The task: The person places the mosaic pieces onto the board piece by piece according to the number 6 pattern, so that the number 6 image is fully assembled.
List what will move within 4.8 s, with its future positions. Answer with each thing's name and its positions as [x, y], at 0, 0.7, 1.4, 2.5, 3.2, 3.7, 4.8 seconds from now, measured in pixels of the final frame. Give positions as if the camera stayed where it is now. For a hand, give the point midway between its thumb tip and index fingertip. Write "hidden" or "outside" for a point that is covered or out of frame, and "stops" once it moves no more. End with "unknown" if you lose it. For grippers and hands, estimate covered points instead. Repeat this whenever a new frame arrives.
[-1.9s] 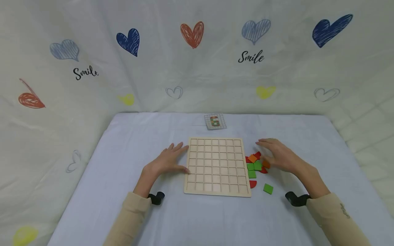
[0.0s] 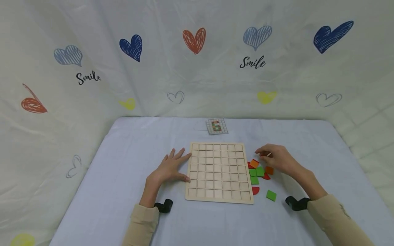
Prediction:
red quarter-circle tile: hidden [246, 154] [229, 154] [224, 155] stops
right hand: [263, 157] [248, 156] [233, 153] [228, 151] [241, 153] [256, 160] [255, 163]

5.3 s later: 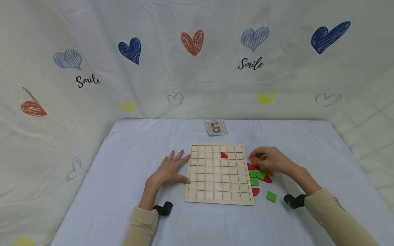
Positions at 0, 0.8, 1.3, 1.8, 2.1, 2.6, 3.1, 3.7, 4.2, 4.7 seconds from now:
orange square tile: [255, 161] [248, 157] [235, 154] [224, 153] [221, 154] [217, 154] stops
right hand: [257, 162] [253, 158] [241, 155] [230, 154] [226, 154] [222, 155] [220, 156] [225, 154] [239, 155] [251, 158]

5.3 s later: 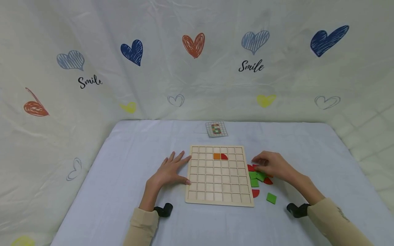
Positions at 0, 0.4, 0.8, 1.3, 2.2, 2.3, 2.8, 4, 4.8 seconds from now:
red quarter-circle tile: [255, 167] [256, 167] [257, 167] [254, 164] [242, 156] [239, 156] [227, 156] [208, 156] [208, 156]
right hand: [259, 166] [263, 169] [262, 169] [257, 168] [244, 160] [241, 159] [231, 157] [213, 155] [213, 156]

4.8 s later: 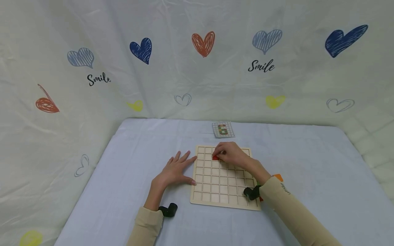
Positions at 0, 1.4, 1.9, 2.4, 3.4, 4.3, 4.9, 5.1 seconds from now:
green square tile: [270, 182] [270, 182] [270, 182] [270, 180] [268, 179] [250, 172] [236, 165] [230, 164]
right hand: [220, 157] [257, 165] [266, 172] [272, 181] [270, 181] [255, 174] [240, 166] [235, 166]

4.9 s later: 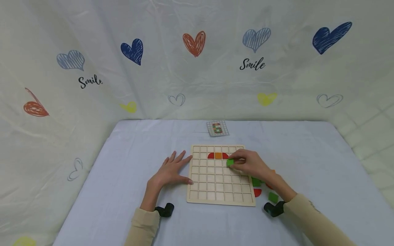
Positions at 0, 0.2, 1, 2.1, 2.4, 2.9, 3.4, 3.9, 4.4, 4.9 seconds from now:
green square tile: [230, 163] [225, 162] [212, 162] stops
right hand: [235, 164] [230, 164] [217, 164] [231, 163] [241, 168] [254, 171] [262, 173] [270, 173] [275, 173] [272, 172]

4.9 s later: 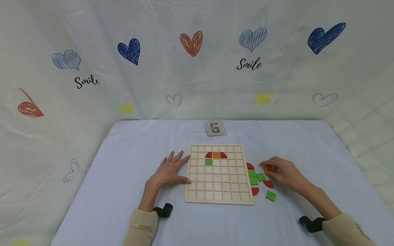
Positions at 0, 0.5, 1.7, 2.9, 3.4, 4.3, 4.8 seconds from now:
orange square tile: [268, 168] [267, 166] [244, 164] [219, 166] [212, 168] [209, 169] [209, 169]
right hand: [269, 171] [269, 169] [248, 165] [224, 169] [217, 170] [217, 171] [227, 170]

